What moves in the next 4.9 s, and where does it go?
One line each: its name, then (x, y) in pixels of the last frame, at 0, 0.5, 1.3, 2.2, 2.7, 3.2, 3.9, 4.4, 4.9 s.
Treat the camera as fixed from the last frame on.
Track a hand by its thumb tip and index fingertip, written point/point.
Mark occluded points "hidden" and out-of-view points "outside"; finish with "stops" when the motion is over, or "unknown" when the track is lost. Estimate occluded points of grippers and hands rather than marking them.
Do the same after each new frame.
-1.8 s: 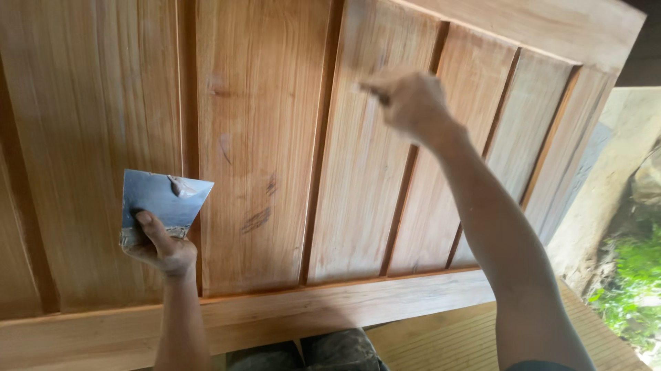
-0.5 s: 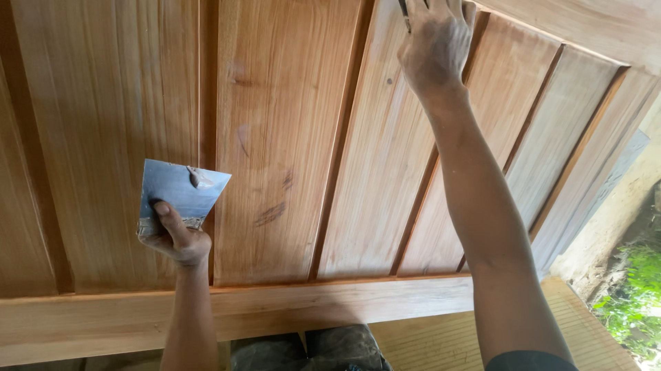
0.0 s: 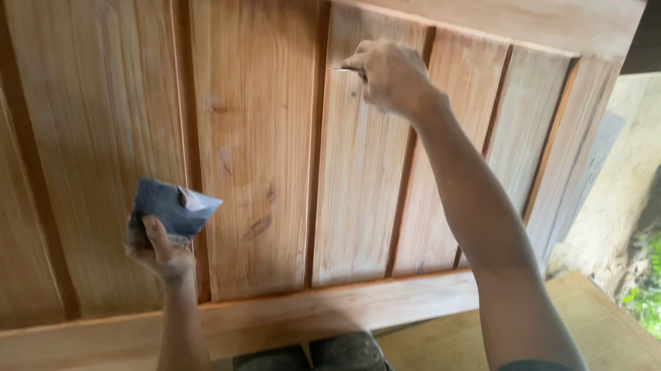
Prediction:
wide metal scraper with putty blob: (172, 209) (248, 235) (291, 200) (299, 205) (298, 196) (300, 189) (301, 201) (308, 202) (307, 198)
small dark metal scraper: (353, 70) (423, 195) (372, 21) (385, 95) (373, 165) (388, 119) (374, 143) (411, 72) (424, 48)
left hand: (149, 218)/(157, 207) (254, 247)/(234, 230) (277, 206)/(279, 219) (290, 206)/(293, 215) (292, 201)/(295, 207) (294, 202)/(296, 208) (292, 203)/(296, 208) (299, 205)/(301, 208) (301, 205)/(300, 217)
right hand: (364, 79)/(346, 68) (426, 198)/(415, 182) (396, 42)/(383, 15) (393, 102)/(384, 82) (382, 174)/(371, 156) (389, 149)/(377, 122) (379, 151)/(369, 135) (413, 90)/(403, 70) (430, 68)/(414, 52)

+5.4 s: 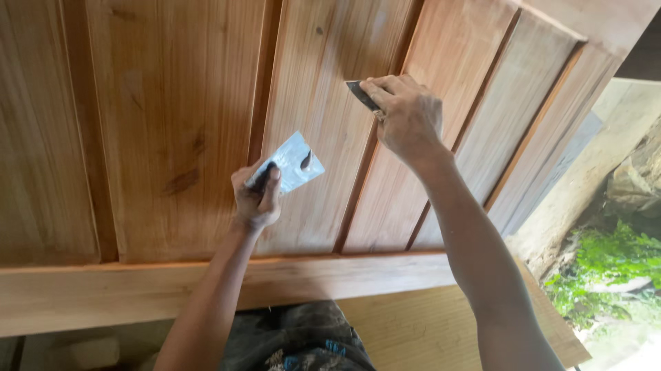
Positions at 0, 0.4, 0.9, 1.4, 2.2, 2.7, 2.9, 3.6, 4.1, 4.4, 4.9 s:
wide metal scraper with putty blob: (288, 165) (287, 174) (329, 211) (340, 202) (307, 197) (308, 193) (306, 198) (312, 198) stops
small dark metal scraper: (365, 95) (356, 180) (382, 235) (384, 232) (400, 127) (374, 111) (350, 145) (384, 142) (376, 176) (403, 171) (390, 165)
left hand: (278, 168)/(282, 171) (275, 169)/(285, 171) (322, 206)/(322, 224) (329, 178)/(331, 188) (306, 197)/(313, 185) (305, 199)/(312, 186) (304, 199)/(311, 188) (309, 193)/(315, 183) stops
right hand: (377, 102)/(366, 84) (364, 181)/(354, 161) (386, 246)/(382, 231) (383, 256)/(367, 241) (404, 129)/(404, 127) (354, 136)/(380, 114) (345, 165)/(361, 138) (396, 145)/(385, 129) (380, 179)/(372, 169) (406, 170)/(402, 163) (399, 163)/(394, 157)

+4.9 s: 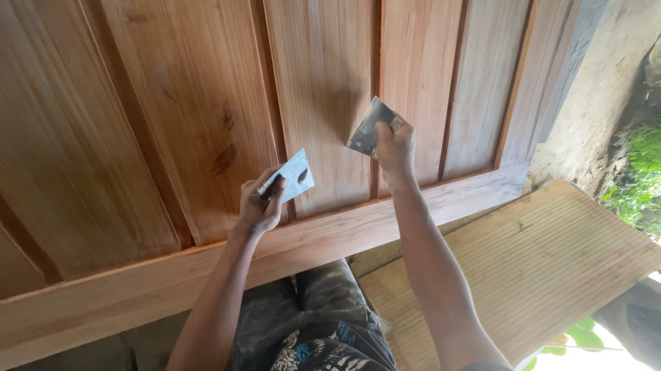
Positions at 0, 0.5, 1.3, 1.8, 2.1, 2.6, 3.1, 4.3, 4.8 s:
wide metal scraper with putty blob: (289, 177) (287, 171) (234, 191) (211, 176) (218, 171) (213, 172) (212, 178) (265, 214) (333, 240)
small dark metal scraper: (373, 128) (354, 62) (331, 190) (322, 125) (329, 160) (313, 103) (326, 103) (327, 212) (372, 215)
left hand: (284, 175)/(288, 165) (280, 172)/(284, 168) (226, 198)/(221, 189) (194, 181)/(204, 178) (202, 180)/(216, 173) (199, 181)/(210, 179) (197, 181)/(208, 197) (251, 215)/(261, 201) (323, 233)/(321, 242)
right hand: (382, 124)/(376, 118) (353, 71)/(354, 64) (328, 203)/(318, 180) (326, 137)/(313, 123) (334, 171)/(321, 161) (321, 121)/(304, 114) (331, 122)/(314, 125) (331, 226)/(318, 217) (360, 208)/(374, 183)

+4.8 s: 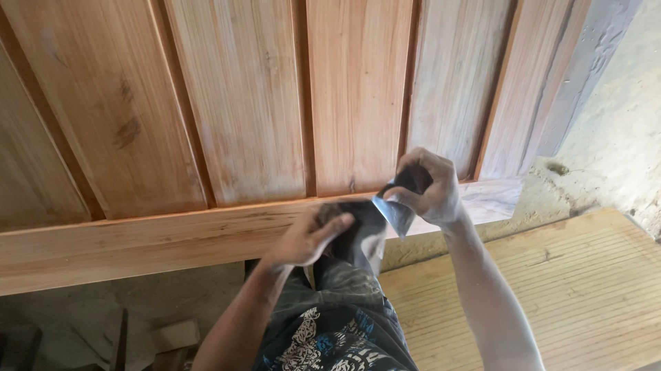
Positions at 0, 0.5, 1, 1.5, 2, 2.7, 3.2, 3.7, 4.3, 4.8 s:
wide metal scraper with putty blob: (353, 231) (349, 183) (289, 170) (320, 187) (306, 171) (199, 95) (195, 90) (190, 84) (145, 92) (156, 78)
small dark metal scraper: (398, 206) (378, 186) (365, 216) (394, 190) (369, 193) (305, 150) (296, 149) (310, 167) (284, 82) (285, 22)
left hand: (344, 221)/(341, 232) (348, 174)/(354, 174) (295, 170)/(301, 173) (314, 176)/(318, 175) (293, 152)/(304, 145) (175, 95)/(186, 101) unknown
right hand: (385, 197)/(402, 174) (381, 194)/(365, 189) (365, 237)/(350, 222) (383, 209)/(374, 194) (378, 223)/(354, 212) (314, 180)/(293, 169) (310, 170)/(279, 162) (316, 181)/(298, 178) (307, 101)/(275, 106) (302, 34)/(278, 42)

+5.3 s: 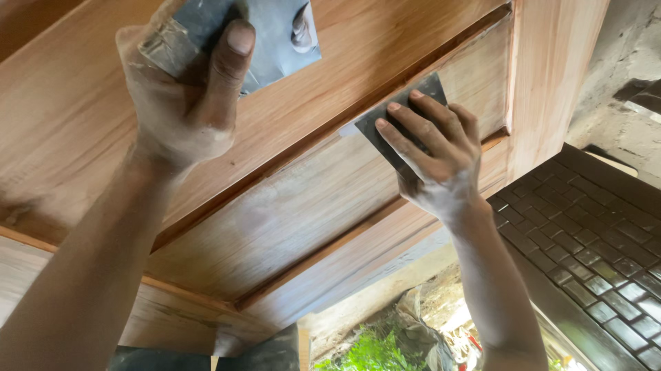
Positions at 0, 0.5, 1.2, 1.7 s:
wide metal scraper with putty blob: (248, 37) (240, 36) (228, 27) hidden
small dark metal scraper: (403, 118) (421, 116) (428, 115) (498, 118)
left hand: (248, 32)/(246, 60) (239, 37)/(244, 31) (232, 38)/(237, 33) unknown
right hand: (392, 145)/(381, 137) (421, 125)/(403, 112) (433, 140)/(410, 121) (492, 139)/(486, 118)

